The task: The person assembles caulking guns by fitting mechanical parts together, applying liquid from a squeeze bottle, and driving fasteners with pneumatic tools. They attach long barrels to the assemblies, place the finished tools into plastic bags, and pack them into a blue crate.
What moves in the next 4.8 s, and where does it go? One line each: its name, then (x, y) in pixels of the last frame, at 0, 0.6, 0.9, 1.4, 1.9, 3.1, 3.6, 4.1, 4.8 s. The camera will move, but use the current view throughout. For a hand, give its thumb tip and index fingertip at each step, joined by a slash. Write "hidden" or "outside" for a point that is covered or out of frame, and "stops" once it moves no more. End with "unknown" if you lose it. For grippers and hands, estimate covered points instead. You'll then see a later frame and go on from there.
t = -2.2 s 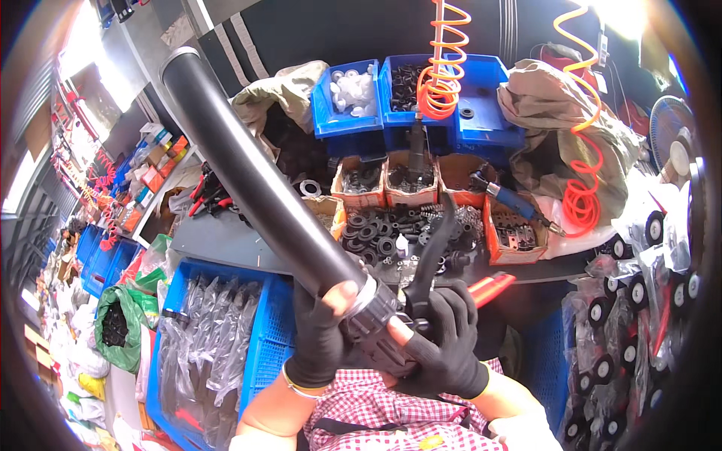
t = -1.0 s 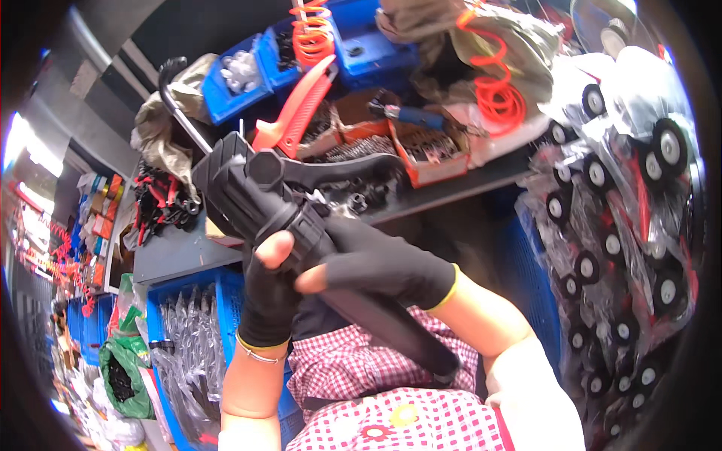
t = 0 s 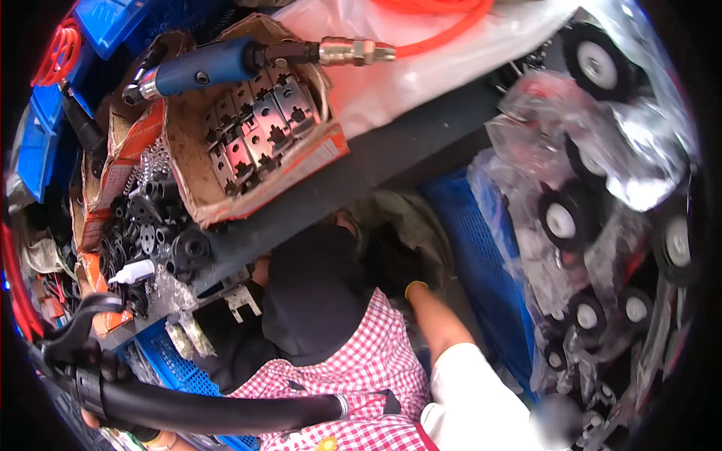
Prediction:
caulking gun with long black barrel: (158, 406) (136, 399) (140, 372) (131, 428) outside outside outside (583, 322) (455, 389)
black barrel end cap: hidden (383, 267) (362, 399) outside outside hidden hidden hidden hidden
left hand: (93, 419)/(69, 342) (64, 389)/(55, 343) (55, 340)/(60, 302) unknown
right hand: (383, 254)/(383, 241) (376, 272)/(381, 256) (352, 426)/(357, 409) outside outside outside outside (421, 442)/(441, 401) (427, 433)/(437, 411)

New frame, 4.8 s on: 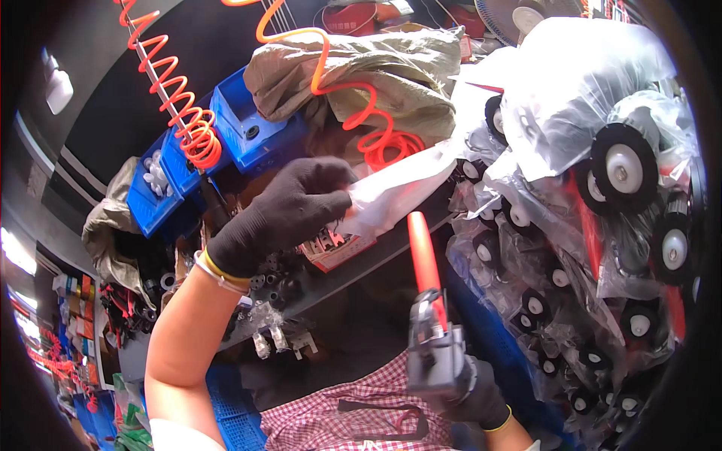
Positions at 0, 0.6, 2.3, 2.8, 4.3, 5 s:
caulking gun with long black barrel: (438, 355) (356, 360) outside outside hidden hidden
clear plastic bag: (400, 186) (444, 158) (170, 440) outside hidden hidden
caulking gun handle with red trigger: hidden hidden hidden hidden (173, 345) (212, 340)
left hand: (355, 218)/(361, 204) (362, 191)/(349, 186) outside outside (182, 367)/(167, 337) (197, 334)/(212, 322)
right hand: (426, 400)/(428, 370) (379, 386)/(401, 353) (194, 404)/(191, 396) (260, 377)/(261, 374) (196, 367)/(190, 336) (200, 305)/(184, 293)

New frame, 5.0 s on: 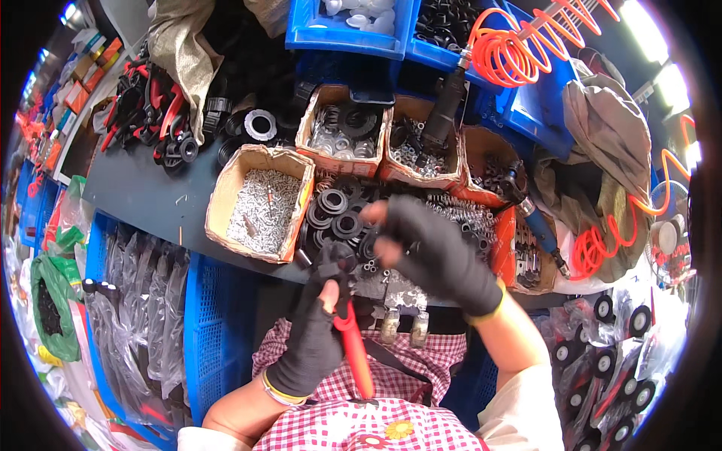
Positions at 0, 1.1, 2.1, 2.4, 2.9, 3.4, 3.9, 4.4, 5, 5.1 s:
caulking gun handle with red trigger: (341, 295) (298, 266) (363, 292) (418, 337) (499, 323) (505, 329) (489, 344) (439, 383) (445, 385) (450, 389)
silver metal release plate: hidden hidden hidden hidden hidden (523, 322) (490, 342) (437, 385) (445, 389) (450, 393)
left hand: (324, 276)/(343, 260) (277, 242)/(312, 240) (353, 301)/(343, 266) (419, 364)/(415, 327) (500, 311)/(502, 301) (490, 299)/(493, 295) (492, 352)/(493, 321) (439, 396)/(440, 363) (443, 398)/(450, 373) (449, 398)/(457, 377)
right hand: (379, 250)/(368, 216) (326, 173)/(311, 168) (377, 312)/(398, 298) (450, 382)/(443, 346) (528, 275)/(525, 265) (520, 351)/(529, 346) (531, 317)/(541, 306) (564, 259)/(572, 255) (554, 286)/(570, 276) (546, 301)/(561, 292)

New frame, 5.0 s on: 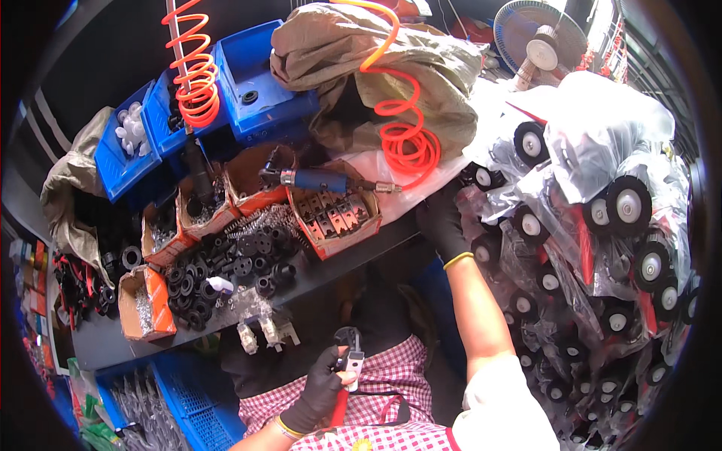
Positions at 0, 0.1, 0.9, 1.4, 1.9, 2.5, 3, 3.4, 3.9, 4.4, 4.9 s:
caulking gun handle with red trigger: (350, 363) (355, 365) (312, 281) (134, 244) (129, 228) (134, 226) (114, 240) (105, 261) (113, 275) (105, 379) (294, 341)
silver metal release plate: (353, 366) (359, 368) (317, 277) (166, 250) (155, 261) (155, 256) (133, 272) hidden hidden hidden hidden
steel plunger rod: hidden (434, 206) (410, 285) (264, 314) (196, 310) (187, 307) (169, 332) (170, 379) (191, 408) (217, 387) (329, 423)
left hand: (351, 376)/(352, 350) (358, 374)/(358, 350) (317, 293)/(313, 274) (168, 273)/(143, 242) (153, 265)/(135, 235) (157, 257)/(137, 226) (141, 273)/(109, 233) (132, 315)/(92, 243) (150, 320)/(99, 274) (148, 395)/(101, 383) (305, 371)/(302, 363)
right hand: (427, 202)/(437, 180) (434, 220)/(446, 200) (425, 388)/(432, 355) (355, 375)/(332, 347) (259, 178)/(261, 174) (261, 186)/(263, 184) (169, 198)/(167, 198) (121, 256)/(104, 230) (120, 301)/(110, 269) (262, 386)/(269, 385) (313, 356)/(319, 352)

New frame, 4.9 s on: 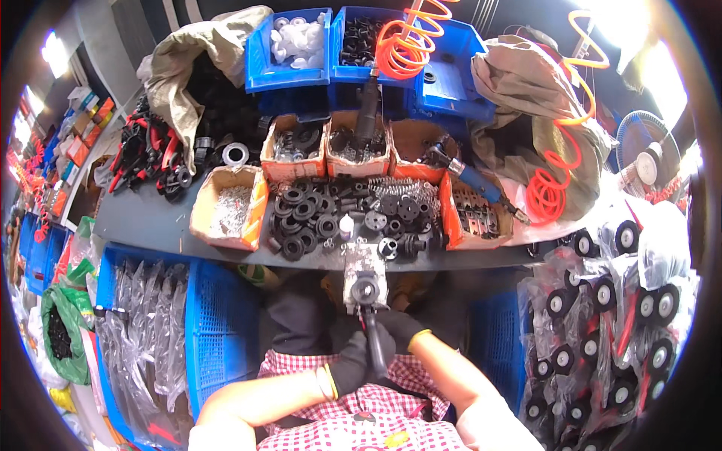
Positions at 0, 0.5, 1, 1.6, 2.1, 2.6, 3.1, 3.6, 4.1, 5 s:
caulking gun handle with red trigger: (368, 310) (364, 310) (358, 324) stops
black round barrel base cap: hidden hidden hidden (190, 174) (271, 251) (362, 288) stops
black threaded plug: hidden hidden hidden hidden hidden hidden (373, 218) (376, 225) (369, 234) (356, 232)
small white squeeze bottle: (346, 227) (346, 227) (346, 227) (346, 227) (346, 227) (346, 227) (411, 211) (427, 228) (391, 218) (405, 242)
left hand: (372, 342)/(374, 334) (347, 360)/(350, 353) (214, 184)/(211, 172) (186, 183)/(179, 181) (286, 281)/(266, 241) (378, 317)/(361, 272) (373, 246)/(360, 208) (373, 242)/(371, 213) (366, 255)/(357, 221) (362, 246)/(345, 223)
right hand: (374, 331)/(377, 330) (381, 187)/(382, 185) (371, 306)/(371, 291) (362, 216)/(362, 202) (331, 194)/(324, 186) (372, 255)/(374, 230) (395, 224)/(404, 199) (416, 247)/(427, 224) (394, 228)/(384, 207) (392, 258)/(410, 232)

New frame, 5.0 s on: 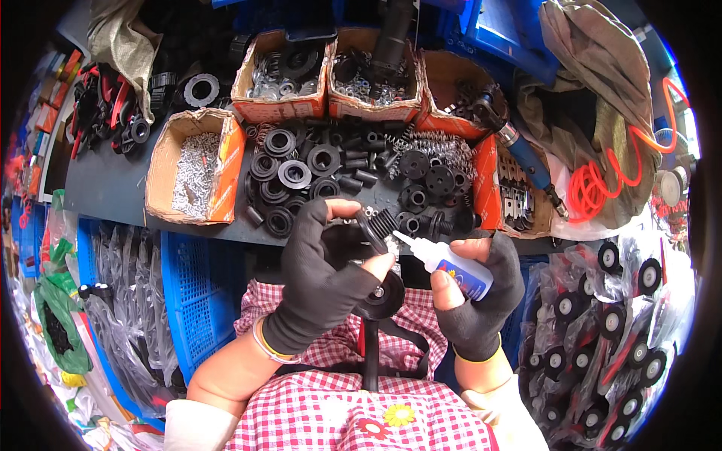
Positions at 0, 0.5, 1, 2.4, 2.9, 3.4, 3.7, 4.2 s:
black threaded plug: (377, 229) (383, 229) (376, 226) (380, 294) stops
small white squeeze bottle: (453, 268) (451, 264) (445, 233) (373, 193) stops
blue pneumatic ratchet wrench: (528, 161) (528, 161) (528, 161) (497, 304) (455, 339) (459, 315) (454, 300) (457, 307)
left hand: (385, 254)/(361, 211) (339, 216)/(396, 241) (332, 215)/(394, 239) (381, 305)/(383, 274) (389, 315)/(386, 274) (398, 316)/(367, 247) (402, 315)/(360, 248) (405, 318)/(360, 249)
right hand: (427, 278)/(459, 247) (425, 270)/(454, 245) (445, 248)/(471, 228) (471, 334)/(483, 290) (444, 352)/(451, 319) (448, 327)/(448, 304) (449, 311)/(448, 296) (449, 317)/(449, 299)

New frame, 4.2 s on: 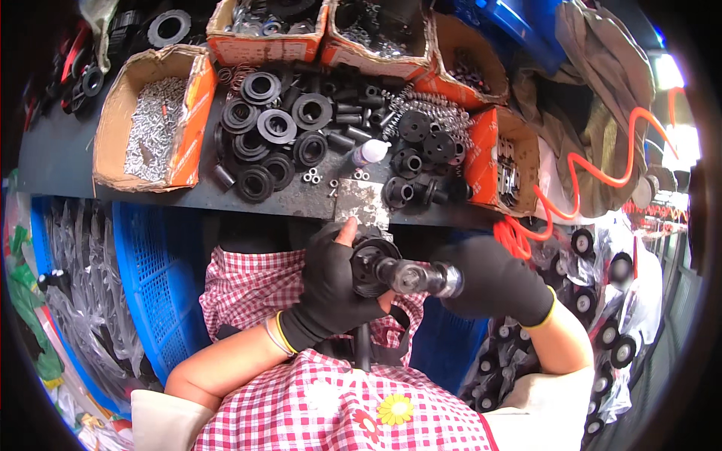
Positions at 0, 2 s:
caulking gun handle with red trigger: (361, 336) (369, 307)
blue pneumatic ratchet wrench: (449, 281) (531, 128)
left hand: (396, 293)/(351, 218) (379, 277)/(359, 230)
right hand: (442, 292)/(439, 272) (320, 261)/(318, 263)

